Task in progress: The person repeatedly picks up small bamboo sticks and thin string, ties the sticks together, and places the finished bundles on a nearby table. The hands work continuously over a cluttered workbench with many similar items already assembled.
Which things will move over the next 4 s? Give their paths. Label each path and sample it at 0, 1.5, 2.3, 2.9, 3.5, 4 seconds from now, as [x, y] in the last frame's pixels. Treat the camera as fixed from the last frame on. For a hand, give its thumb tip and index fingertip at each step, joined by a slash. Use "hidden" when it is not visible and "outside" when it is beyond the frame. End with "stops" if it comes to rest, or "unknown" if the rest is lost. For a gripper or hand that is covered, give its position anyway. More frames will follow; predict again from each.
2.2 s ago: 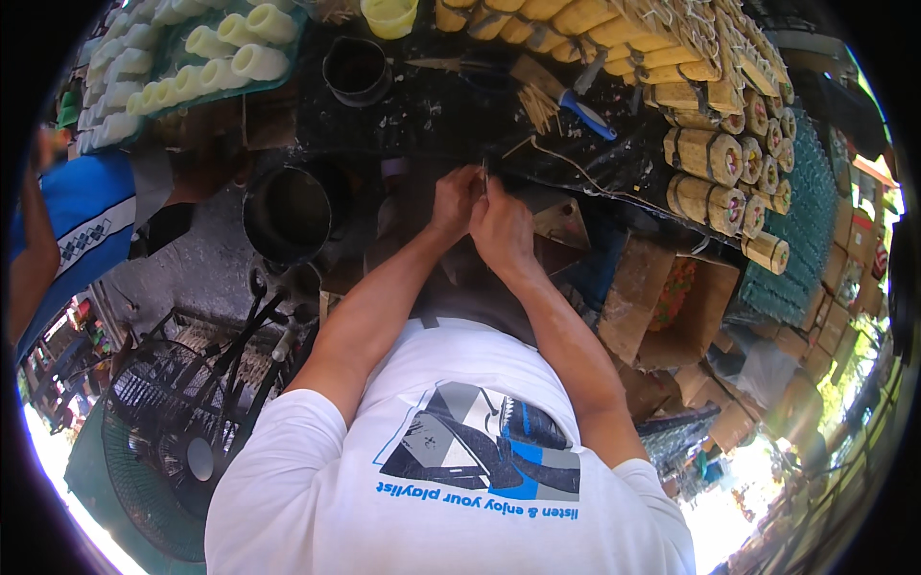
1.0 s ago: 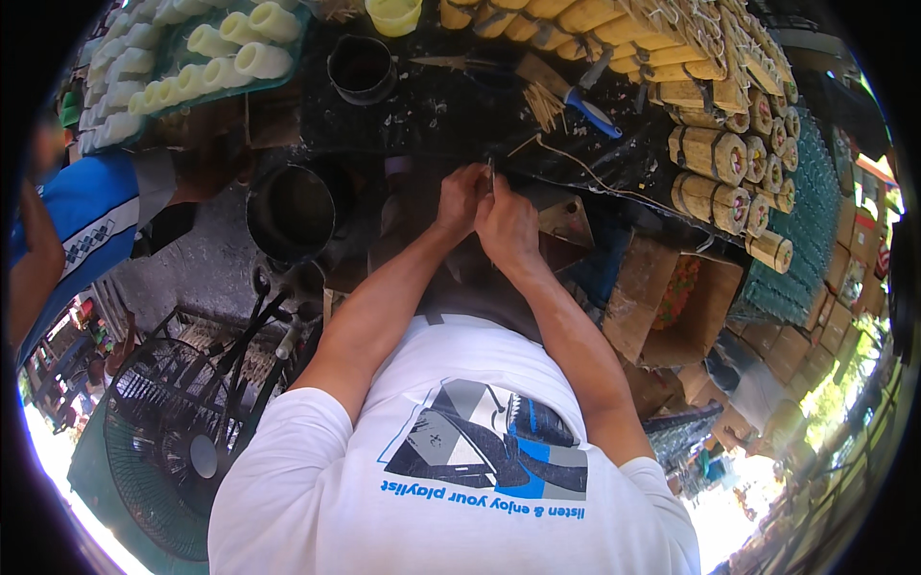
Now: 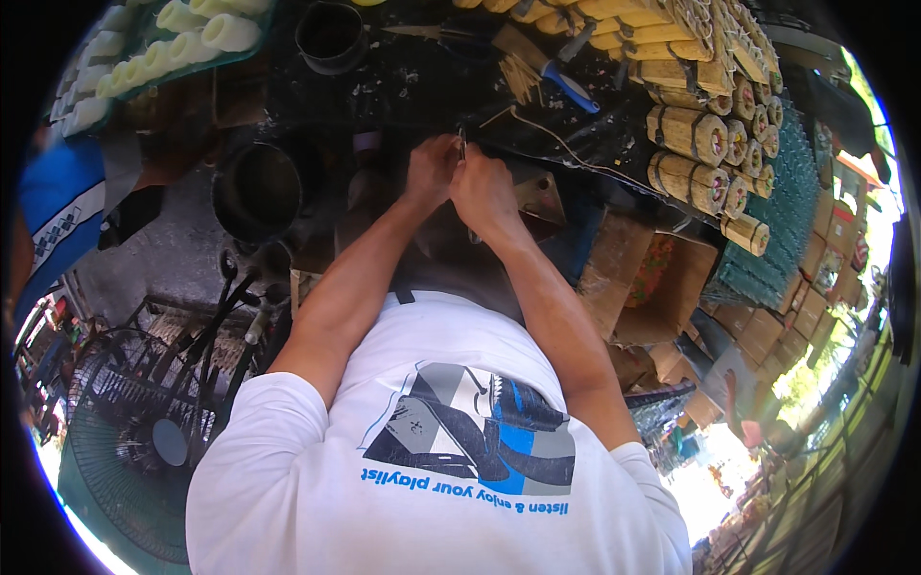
silver utility knife: [466, 175] [468, 165] [497, 174] [518, 173] [511, 155] [475, 169]
small bamboo stick: [460, 144] [461, 138] outside hidden hidden hidden
small bamboo stick: [495, 116] [495, 116] [495, 121] [496, 124] [477, 143] [469, 150]
left hand: [457, 152]/[459, 142] [459, 145]/[461, 143] outside [486, 140]/[486, 132] [470, 155]/[468, 156] [468, 157]/[465, 150]
right hand: [461, 166]/[466, 162] [471, 169]/[476, 157] [492, 156]/[489, 144] [505, 156]/[511, 154] [497, 133]/[496, 143] [475, 169]/[483, 156]

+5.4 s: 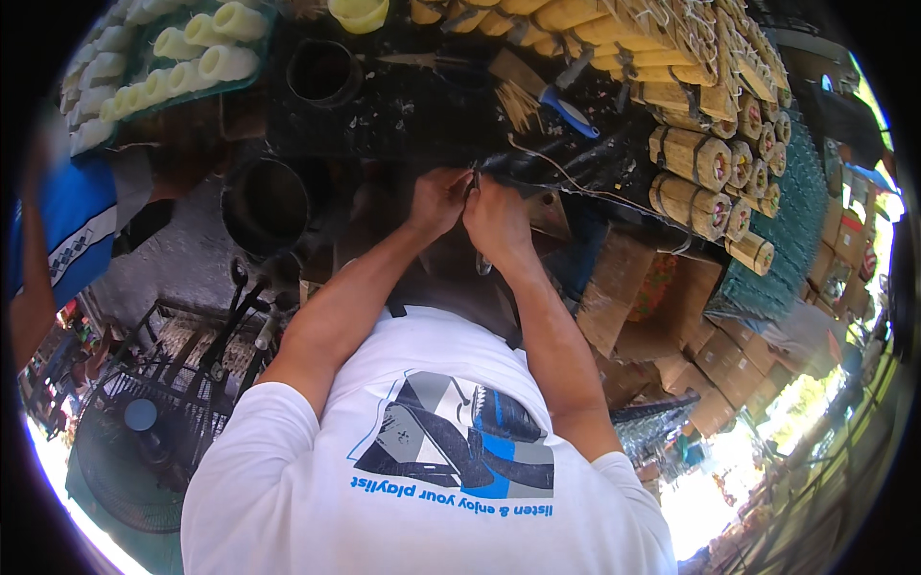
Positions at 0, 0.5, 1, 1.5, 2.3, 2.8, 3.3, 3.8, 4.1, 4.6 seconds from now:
silver utility knife: [479, 213] [483, 218] [476, 219] [479, 215] [502, 210] [512, 206] [518, 211] [524, 187] [519, 170] [501, 181]
small bamboo stick: [471, 175] [473, 173] [472, 177] [473, 177] [448, 159] outside hidden hidden hidden hidden
small bamboo stick: hidden hidden hidden hidden hidden hidden hidden [502, 143] [487, 165] [469, 168]
left hand: [469, 183]/[469, 172] [470, 178]/[467, 169] [469, 174]/[469, 167] [466, 178]/[469, 170] [439, 166]/[441, 158] outside [487, 110]/[493, 103] [483, 149]/[483, 145] [482, 176]/[482, 174] [465, 184]/[464, 180]
right hand: [475, 193]/[477, 190] [476, 206]/[478, 202] [471, 199]/[477, 201] [475, 195]/[477, 192] [498, 189]/[499, 191] [508, 184]/[502, 189] [510, 195]/[506, 193] [506, 170]/[509, 165] [493, 159]/[498, 155] [495, 170]/[497, 172]

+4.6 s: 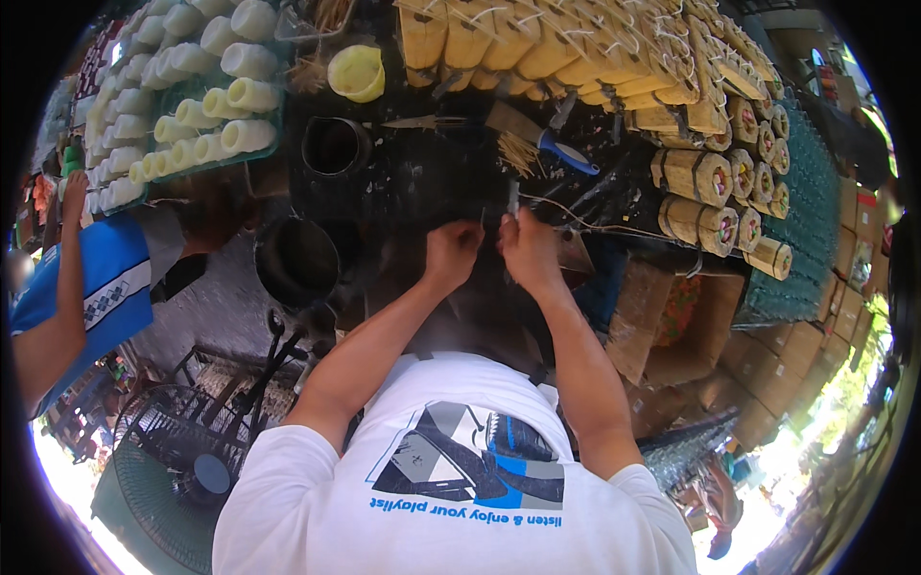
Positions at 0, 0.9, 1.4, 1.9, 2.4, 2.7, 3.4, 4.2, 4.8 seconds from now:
silver utility knife: [512, 229] [489, 248] [490, 248] [493, 243] [515, 243] [544, 220] [542, 225] [516, 232] [490, 257]
small bamboo stick: [482, 218] [484, 229] [486, 224] [484, 225] [287, 58] hidden hidden hidden hidden
small bamboo stick: hidden hidden hidden hidden hidden hidden [499, 175] [485, 224] [482, 230]
left hand: [480, 234]/[479, 230] [485, 236]/[484, 227] [488, 237]/[483, 223] [478, 233]/[480, 225] [282, 65]/[280, 55] [475, 162]/[485, 153] [486, 189]/[495, 181] [481, 240]/[483, 237] [479, 230]/[478, 224]
right hand: [505, 218]/[508, 220] [482, 245]/[491, 244] [481, 246]/[490, 241] [493, 236]/[497, 234] [504, 226]/[502, 227] [528, 210]/[532, 203] [522, 211]/[524, 209] [507, 220]/[507, 222] [487, 243]/[494, 248]

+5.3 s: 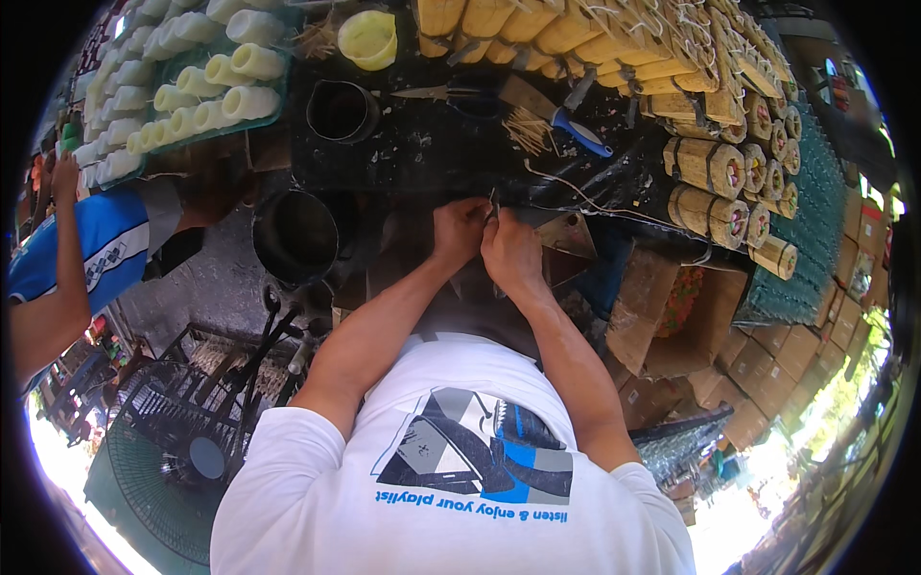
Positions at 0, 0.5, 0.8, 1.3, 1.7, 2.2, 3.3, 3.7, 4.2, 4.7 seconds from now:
silver utility knife: [495, 230] [495, 229] [495, 238] [498, 242] [503, 222] [529, 227] [553, 204] [551, 200] [520, 216] [496, 220]
small bamboo stick: [489, 207] [490, 206] [488, 206] [491, 205] [494, 196] [292, 15] hidden hidden hidden hidden
small bamboo stick: hidden hidden hidden hidden hidden hidden [523, 183] [513, 193] [492, 193] [490, 203]
left hand: [487, 209]/[486, 201] [487, 208]/[486, 199] [488, 210]/[487, 199] [492, 212]/[489, 201] [486, 209]/[489, 200] [289, 20]/[285, 15] [512, 190]/[514, 182] [504, 209]/[504, 200] [492, 208]/[491, 207] [489, 209]/[489, 200]
right hand: [492, 219]/[498, 224] [493, 218]/[498, 220] [492, 215]/[496, 223] [488, 219]/[495, 224] [501, 220]/[508, 221] [522, 204]/[518, 218] [533, 184]/[540, 175] [524, 185]/[530, 176] [516, 206]/[519, 205] [494, 214]/[499, 211]

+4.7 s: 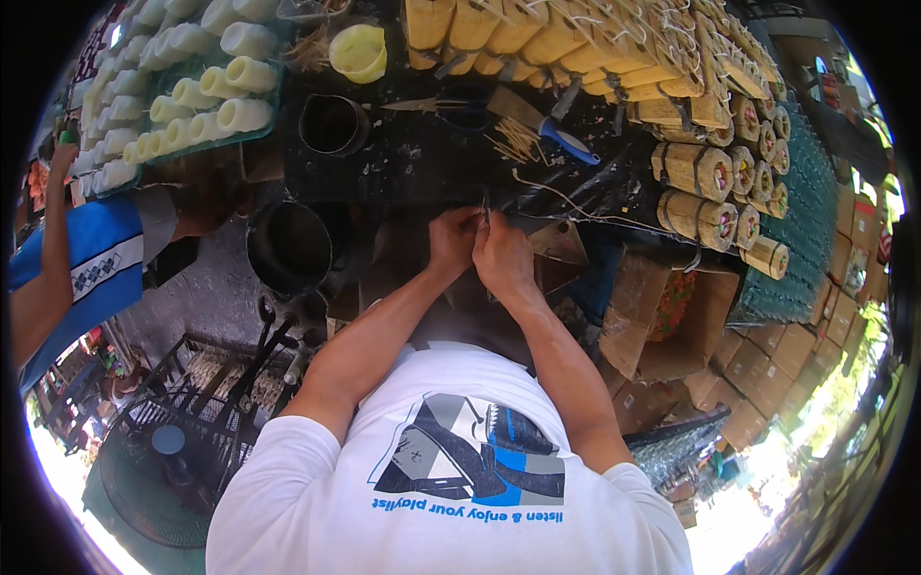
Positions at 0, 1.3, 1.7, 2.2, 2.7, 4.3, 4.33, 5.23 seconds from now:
silver utility knife: [486, 230] [488, 249] [490, 247] [491, 231] [511, 240] [531, 209] [529, 211] [488, 233]
small bamboo stick: [481, 213] [481, 213] [484, 210] [482, 206] [281, 38] hidden hidden hidden
left hand: [480, 219]/[480, 210] [480, 215]/[481, 205] [479, 214]/[481, 209] [478, 215]/[477, 208] [283, 56]/[275, 49] [494, 219]/[496, 219] [493, 222]/[496, 223] [479, 219]/[476, 211]
right hand: [484, 224]/[490, 221] [482, 227]/[486, 231] [484, 227]/[489, 224] [489, 233]/[497, 225] [495, 225]/[493, 218] [506, 201]/[514, 191] [505, 203]/[513, 194] [489, 232]/[494, 212]

